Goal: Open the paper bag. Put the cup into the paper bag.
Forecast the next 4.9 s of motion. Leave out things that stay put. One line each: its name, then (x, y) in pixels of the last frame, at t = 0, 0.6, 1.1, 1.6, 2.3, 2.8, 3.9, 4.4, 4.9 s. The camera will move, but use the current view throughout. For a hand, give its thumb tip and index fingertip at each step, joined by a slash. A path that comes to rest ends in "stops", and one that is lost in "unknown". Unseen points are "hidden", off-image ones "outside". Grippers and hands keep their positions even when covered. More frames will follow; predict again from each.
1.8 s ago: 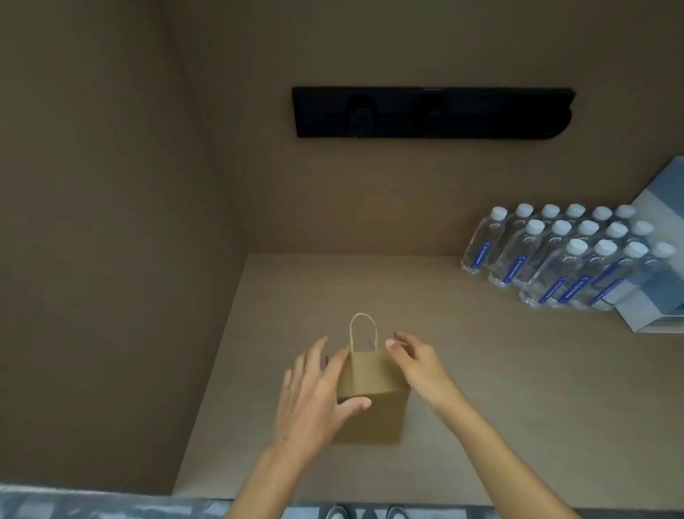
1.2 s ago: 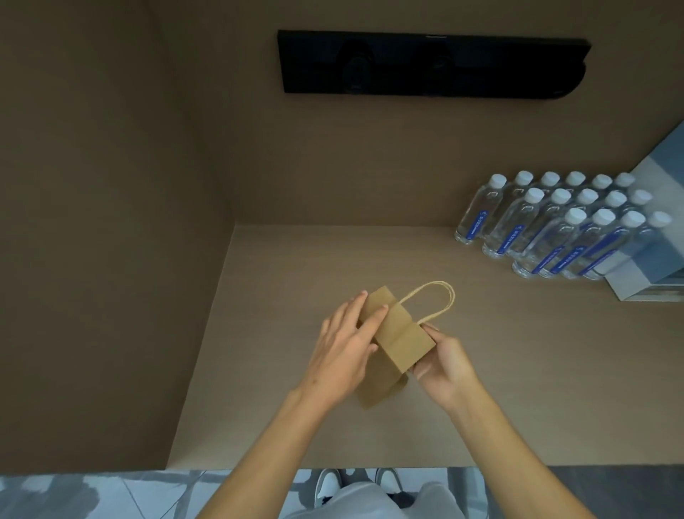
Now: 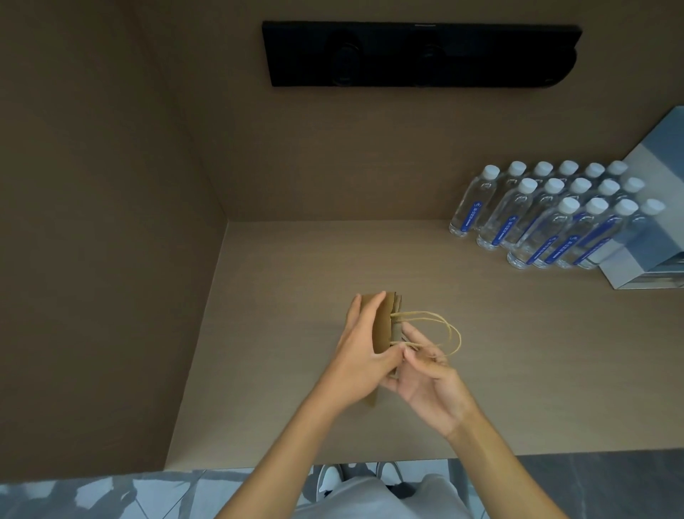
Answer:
brown paper bag with handles: (382, 338) (377, 352) (372, 352) (361, 360) (358, 353) (361, 363) (377, 353) (380, 358) (383, 355)
white and blue paper cup: hidden hidden (352, 352) (352, 352) (352, 352) (352, 352) hidden (383, 379) (372, 376)
left hand: (406, 344)/(387, 291) (356, 346)/(374, 306) (321, 349)/(321, 347) (296, 361)/(293, 355) (313, 326)/(322, 308) (310, 370)/(321, 321) (340, 392)/(347, 318) (339, 390)/(346, 317) (343, 387)/(346, 315)
right hand: (397, 346)/(392, 321) (382, 340)/(381, 346) (404, 350)/(398, 330) (414, 379)/(406, 308) (401, 372)/(409, 400) (409, 367)/(399, 330) (359, 387)/(352, 391) (346, 384)/(345, 392) (379, 371)/(383, 376)

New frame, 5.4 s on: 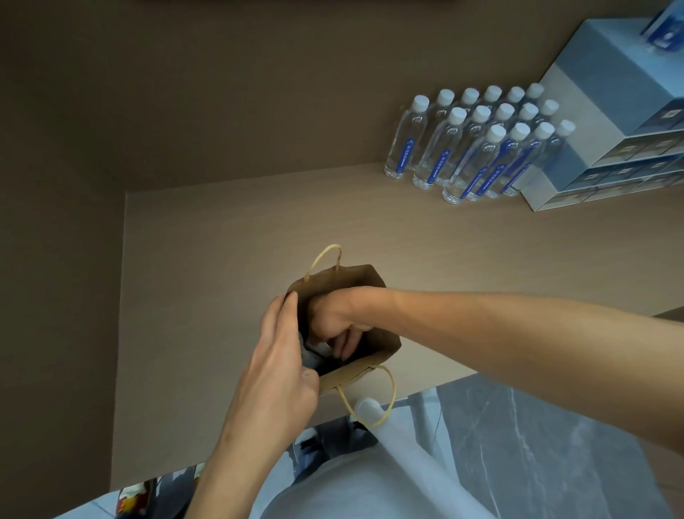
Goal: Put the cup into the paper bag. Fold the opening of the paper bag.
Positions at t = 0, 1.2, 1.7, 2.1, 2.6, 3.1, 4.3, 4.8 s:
brown paper bag with handles: (342, 326) (335, 326) (330, 320) (334, 318) (335, 318) (336, 328) (326, 338) (321, 335)
thin black stirrer straw: hidden hidden (315, 349) (322, 348) (332, 357) (330, 354) hidden hidden
left hand: (301, 364)/(290, 284) (302, 360)/(290, 284) (299, 359)/(289, 283) (302, 358)/(289, 282) (301, 349)/(291, 281) (314, 337)/(300, 280) (297, 329)/(306, 308) (272, 326)/(296, 322)
right hand: (316, 337)/(324, 337) (346, 288)/(349, 285) (327, 323)/(312, 318) (340, 327)/(330, 324) (334, 346)/(334, 342) (359, 275)/(344, 298) (367, 317)/(354, 307) (342, 319)/(352, 299)

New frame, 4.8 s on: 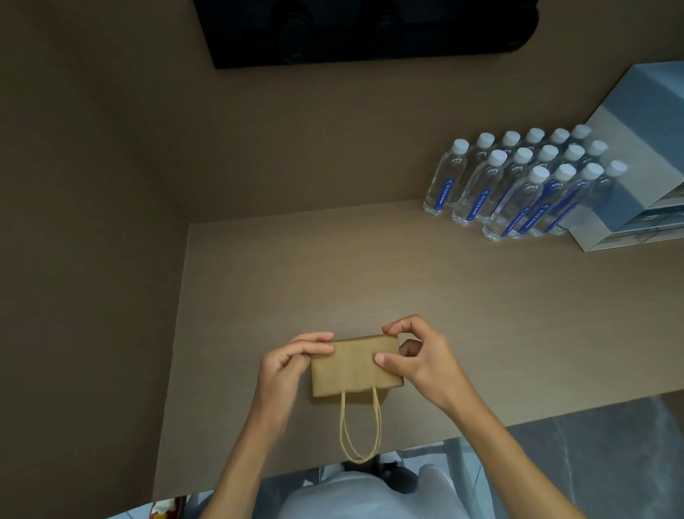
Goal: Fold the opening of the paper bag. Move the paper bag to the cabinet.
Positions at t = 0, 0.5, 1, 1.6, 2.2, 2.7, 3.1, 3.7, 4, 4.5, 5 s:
brown paper bag with handles: (356, 368) (354, 373) (356, 373) (579, 393) outside outside outside outside outside outside outside
left hand: (309, 355)/(332, 353) (327, 371)/(324, 349) (326, 367)/(313, 382) (542, 361)/(556, 368) outside outside outside outside outside outside outside
right hand: (377, 354)/(387, 335) (379, 368)/(378, 342) (384, 359)/(389, 368) (622, 403)/(629, 398) outside outside outside outside outside outside outside

